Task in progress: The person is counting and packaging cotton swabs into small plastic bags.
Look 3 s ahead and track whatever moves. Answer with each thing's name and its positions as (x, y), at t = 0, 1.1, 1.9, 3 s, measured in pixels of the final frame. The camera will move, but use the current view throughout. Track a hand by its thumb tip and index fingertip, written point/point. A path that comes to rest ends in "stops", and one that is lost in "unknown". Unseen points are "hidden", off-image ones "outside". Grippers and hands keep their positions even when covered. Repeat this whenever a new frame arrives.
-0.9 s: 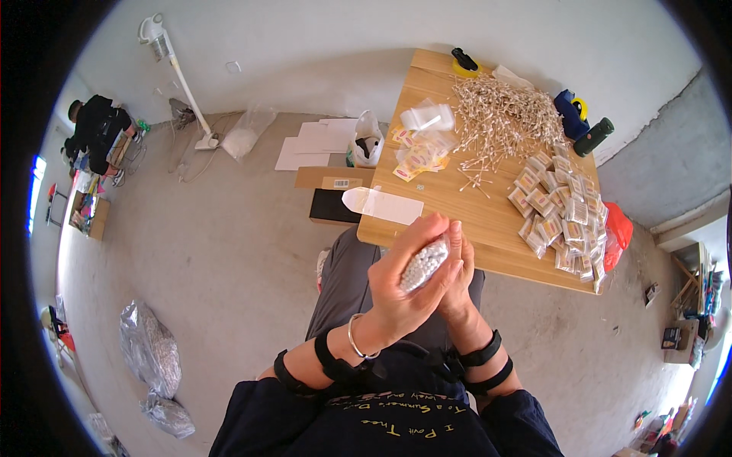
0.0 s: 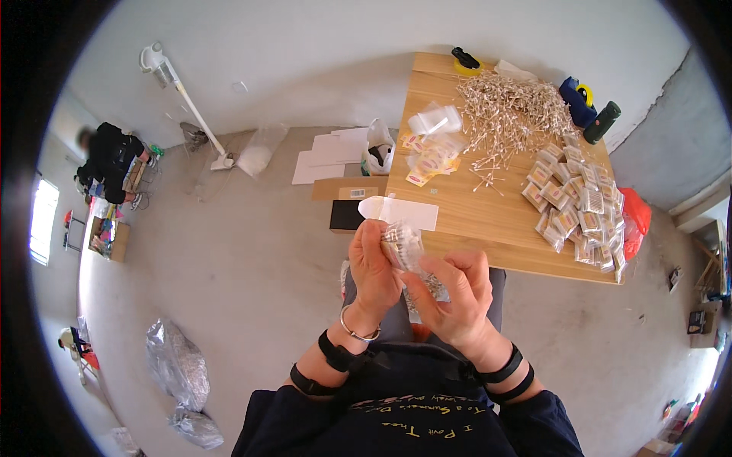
small clear bag of cotton swabs: (403, 247) (405, 248) (444, 233) (414, 247)
left hand: (362, 222)/(391, 238) (369, 219)/(384, 234) (452, 236)/(432, 219) (425, 236)/(427, 219)
right hand: (409, 278)/(432, 258) (447, 250)/(445, 244) (472, 224)/(460, 221) (461, 231)/(451, 236)

